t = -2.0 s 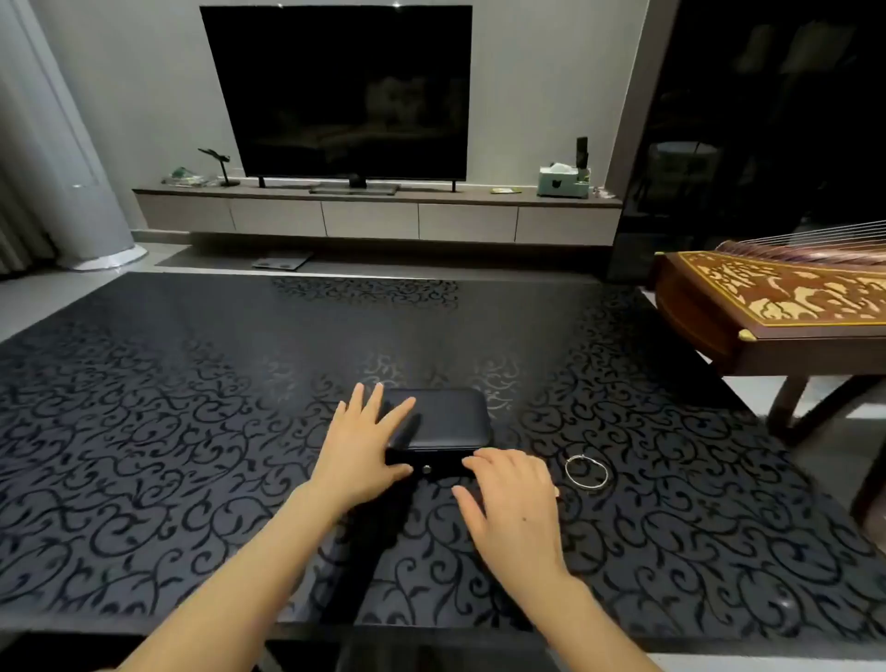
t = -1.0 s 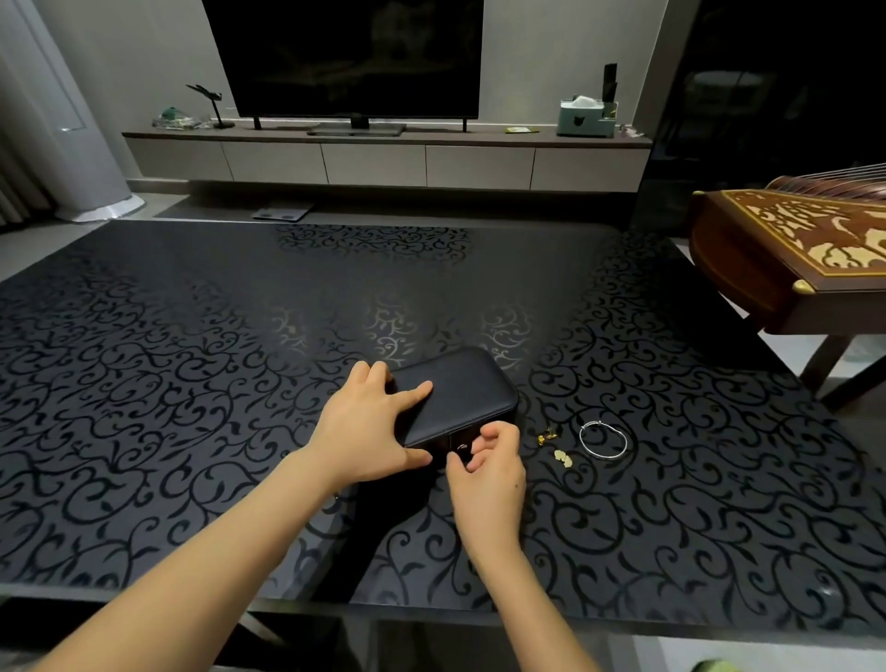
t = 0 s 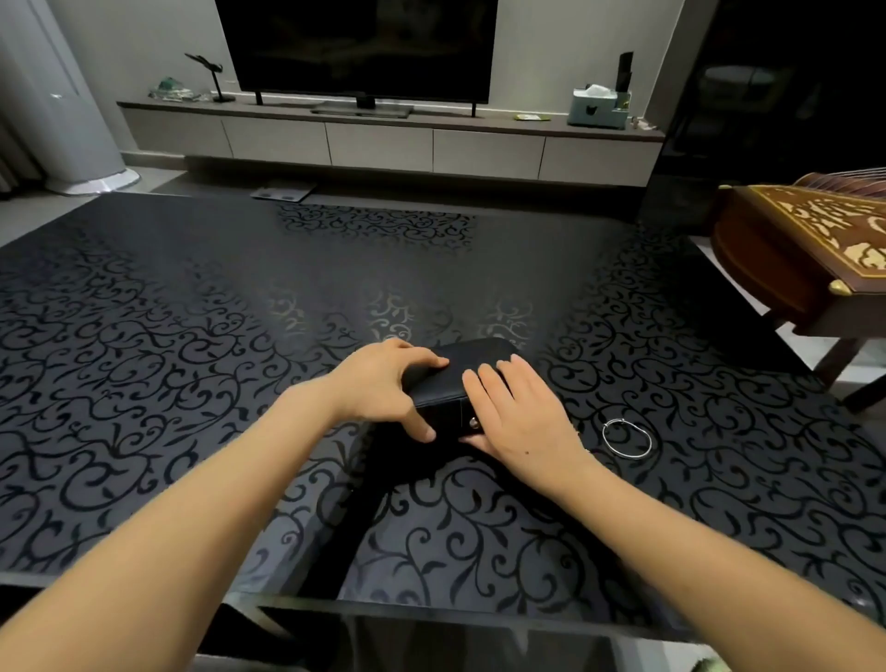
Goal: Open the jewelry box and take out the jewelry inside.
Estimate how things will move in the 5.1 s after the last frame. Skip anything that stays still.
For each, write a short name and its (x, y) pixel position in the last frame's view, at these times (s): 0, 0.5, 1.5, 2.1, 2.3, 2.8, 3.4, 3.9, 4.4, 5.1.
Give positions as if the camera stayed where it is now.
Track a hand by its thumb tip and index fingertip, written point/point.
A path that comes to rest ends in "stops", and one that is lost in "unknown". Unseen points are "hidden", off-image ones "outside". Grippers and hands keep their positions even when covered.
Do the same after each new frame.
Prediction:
black jewelry box with white lining: (460, 388) (437, 380) (459, 451) (458, 437) (455, 440) (452, 438) (454, 434) (463, 430) (466, 428) (457, 438)
silver necklace: hidden hidden (470, 456) (470, 456) (462, 450) (461, 454) (554, 405) (591, 489) hidden hidden
thin gold chain: hidden hidden hidden hidden hidden hidden (545, 411) (577, 487) hidden hidden
left hand: (435, 432)/(450, 354) (415, 417)/(449, 359) (423, 352)/(431, 368) (397, 372)/(407, 374) (395, 385)/(404, 385) (428, 423)/(444, 417) (446, 439)/(457, 431) (502, 470)/(507, 464) (506, 490)/(501, 495) (495, 490)/(501, 493)
right hand: (462, 440)/(475, 365) (445, 406)/(449, 346) (457, 296)/(469, 330) (471, 423)/(473, 429) (457, 437)/(460, 432) (472, 427)/(477, 428) (553, 385)/(545, 397) (582, 478)/(586, 467) (509, 448)/(553, 465) (520, 455)/(555, 487)

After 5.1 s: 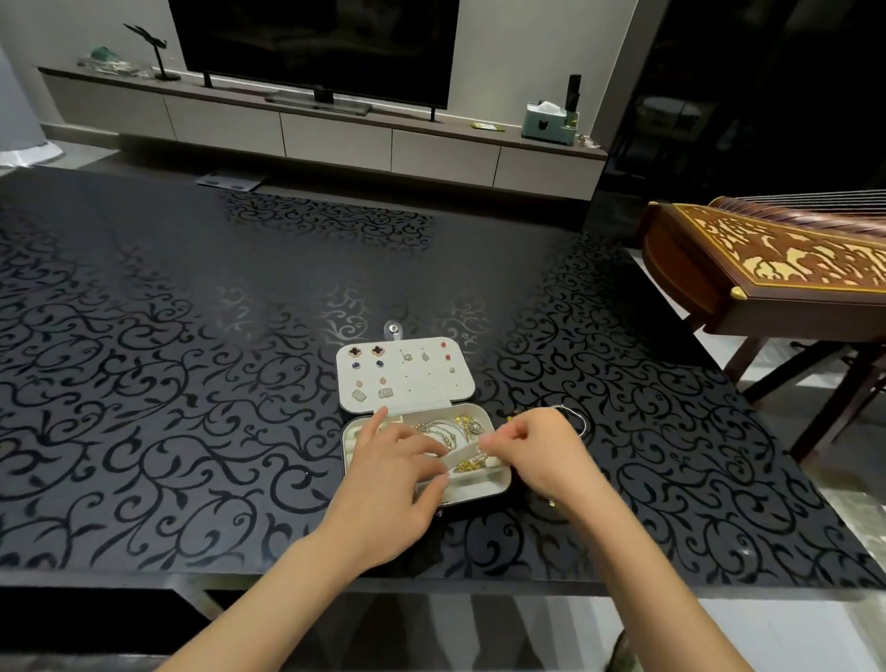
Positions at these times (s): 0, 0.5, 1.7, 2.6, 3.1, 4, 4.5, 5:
gold necklace with pale pendant: (475, 461) (576, 403) hidden (603, 470) (603, 470) (603, 470) (603, 470) hidden
left hand: (452, 468)/(457, 474) (435, 440)/(447, 437) (445, 454)/(459, 437) (425, 462)/(433, 443) (439, 467)/(445, 459) (448, 471)/(445, 476) (369, 446)/(392, 432) (446, 498)/(436, 492)
right hand: (476, 438)/(507, 466) (600, 345)/(585, 371) (568, 440)/(571, 440) (438, 458)/(453, 433) (460, 470)/(481, 488) (468, 450)/(460, 451) (503, 502)/(462, 512) (530, 450)/(500, 446)

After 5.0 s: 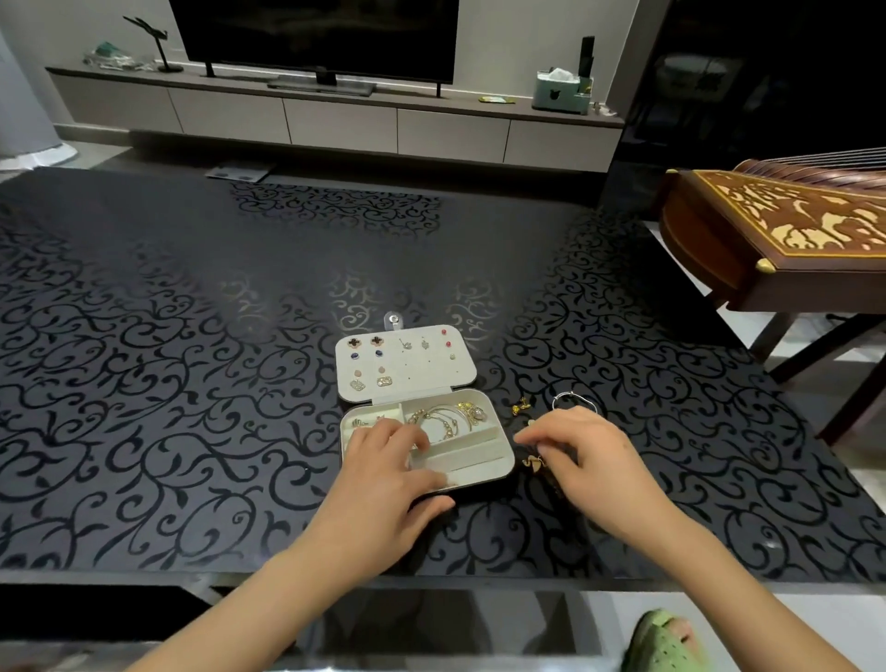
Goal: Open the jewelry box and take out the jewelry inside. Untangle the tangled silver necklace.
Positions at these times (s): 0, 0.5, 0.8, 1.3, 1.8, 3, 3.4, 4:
black jewelry box with white lining: (418, 409) (388, 337) (398, 338) stops
silver necklace: (565, 472) (556, 468) (551, 463) (572, 461) (495, 449) (412, 402) (390, 447) (396, 451)
thin gold chain: (533, 463) (532, 465) (534, 464) (517, 460) (498, 456) (436, 424) (426, 435) (450, 449)
left hand: (452, 496)/(442, 488) (401, 401)/(396, 395) (460, 434)/(461, 399) (566, 464)/(558, 469) (476, 408)/(474, 419) (370, 367)/(372, 388) (350, 398)/(350, 417) (330, 400)/(329, 417)
right hand: (541, 446)/(509, 442) (545, 474)/(548, 443) (543, 456)/(546, 454) (559, 436)/(560, 444) (527, 420)/(510, 432) (514, 381)/(501, 409) (521, 428)/(514, 446) (531, 421)/(538, 442)

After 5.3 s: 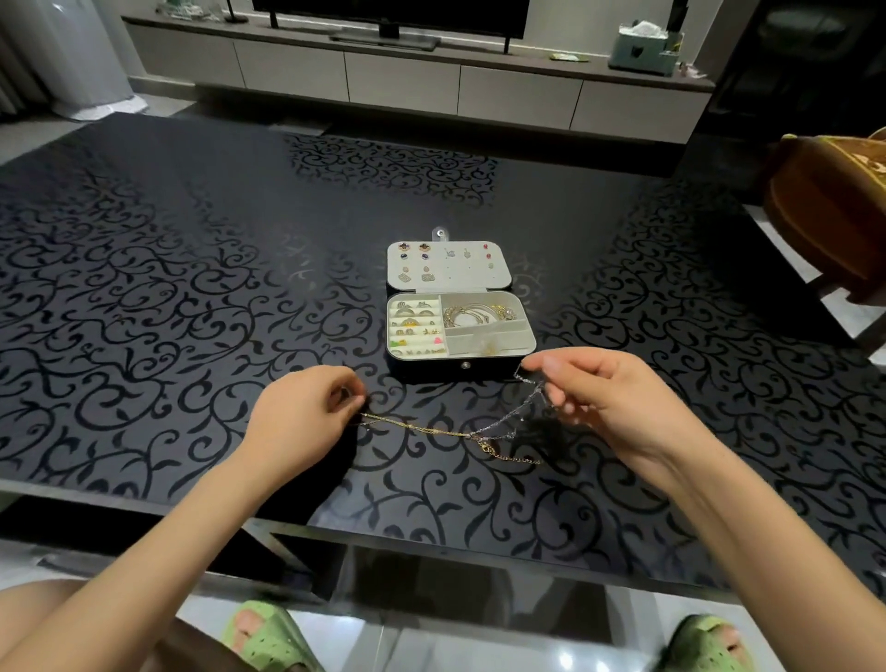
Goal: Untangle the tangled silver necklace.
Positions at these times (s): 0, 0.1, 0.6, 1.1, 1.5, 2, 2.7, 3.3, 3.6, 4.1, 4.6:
silver necklace: (516, 412) (519, 407) (528, 387) (534, 407) (520, 428) (573, 407) (529, 430) (520, 399) (525, 416) (492, 458) (475, 467)
thin gold chain: (450, 434) (451, 431) (373, 397) stops
left hand: (361, 387)/(363, 387) (357, 383)/(362, 383) (501, 424)/(505, 403) (444, 380)/(449, 388) (410, 355)/(411, 371) (407, 367)/(399, 395) (396, 361)/(422, 366) (518, 420)/(525, 418) (494, 420)/(505, 429) (473, 428)/(472, 431) (455, 450)/(473, 441)
right hand: (537, 360)/(516, 367) (544, 352)/(523, 360) (545, 316)/(514, 328) (577, 357)/(564, 373) (582, 411)/(571, 418) (670, 304)/(650, 296) (568, 303)/(549, 301) (570, 300)/(554, 289) (586, 332)/(569, 309) (550, 428)/(534, 419) (487, 473)/(490, 459)

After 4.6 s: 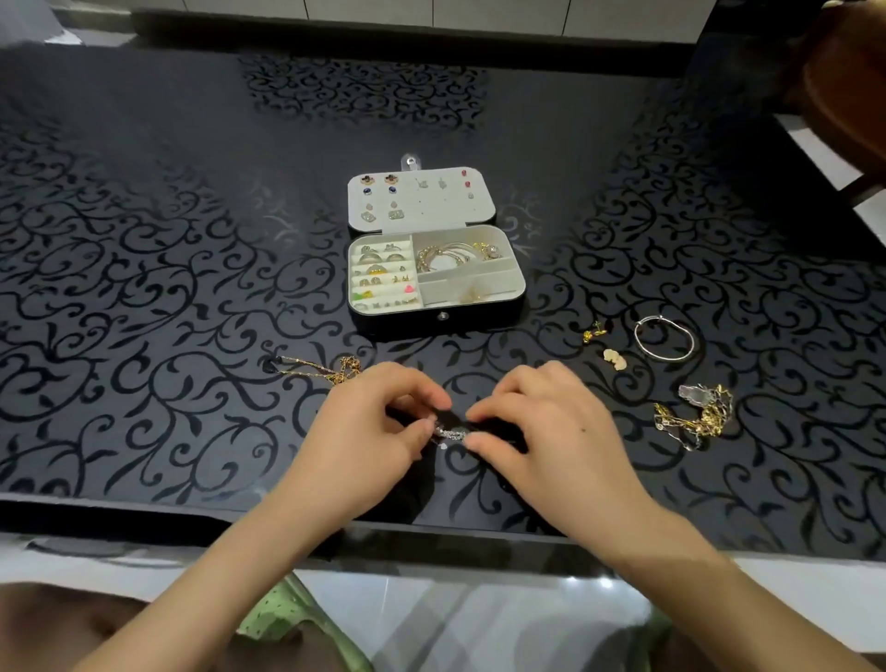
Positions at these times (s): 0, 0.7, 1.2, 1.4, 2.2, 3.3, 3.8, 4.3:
silver necklace: (451, 435) (465, 385) (483, 400) (488, 396) (474, 375) (484, 371) (472, 407) (463, 391)
left hand: (429, 418)/(446, 407) (461, 392)/(467, 392) (495, 389)/(491, 406) (491, 410)/(492, 411) (461, 362)/(467, 366) (456, 334)/(453, 367) (448, 366)/(444, 382) (453, 346)/(452, 373)
right hand: (464, 442)/(468, 425) (476, 369)/(476, 393) (484, 376)/(480, 394) (495, 370)/(481, 389) (495, 339)/(482, 343) (501, 340)/(521, 370) (479, 366)/(482, 406) (468, 390)/(454, 393)

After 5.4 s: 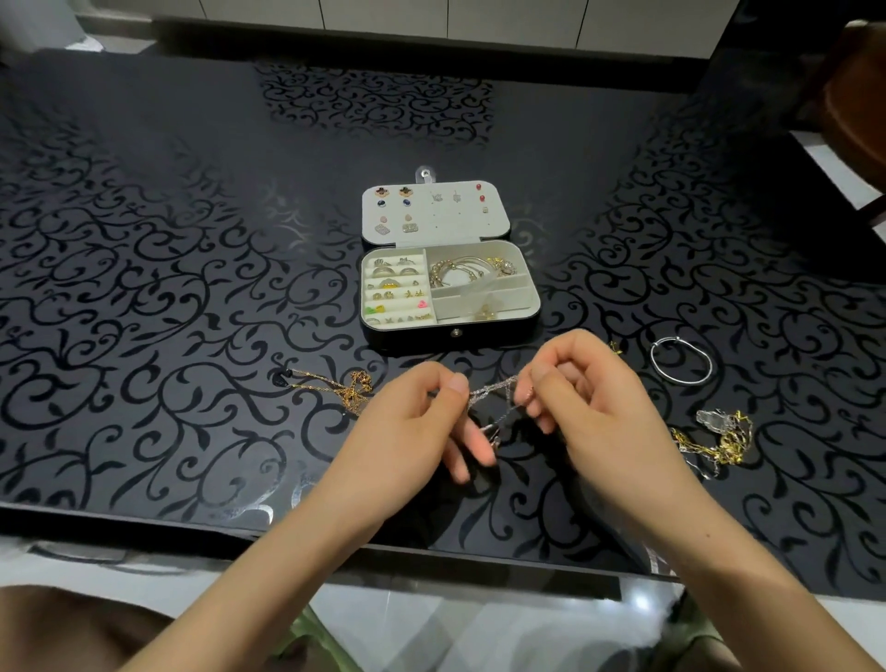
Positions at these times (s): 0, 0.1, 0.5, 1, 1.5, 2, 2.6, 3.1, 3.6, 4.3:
silver necklace: (491, 396) (496, 389) (480, 396) (510, 396) (494, 384) (499, 402) (502, 405) (493, 402) (505, 417) (492, 405)
left hand: (466, 371)/(467, 408) (461, 368)/(468, 405) (435, 339)/(442, 376) (496, 405)/(488, 436) (452, 363)/(477, 390) (487, 394)/(492, 399) (506, 396)/(514, 407) (503, 409)/(497, 418) (503, 418)/(486, 424) (486, 410)/(467, 404)
right hand: (529, 369)/(528, 384) (531, 376)/(532, 385) (506, 406)/(521, 433) (556, 338)/(552, 356) (551, 349)/(548, 376) (511, 384)/(496, 385) (512, 394)/(512, 414) (504, 400)/(506, 420) (512, 403)/(508, 418) (502, 393)/(528, 399)

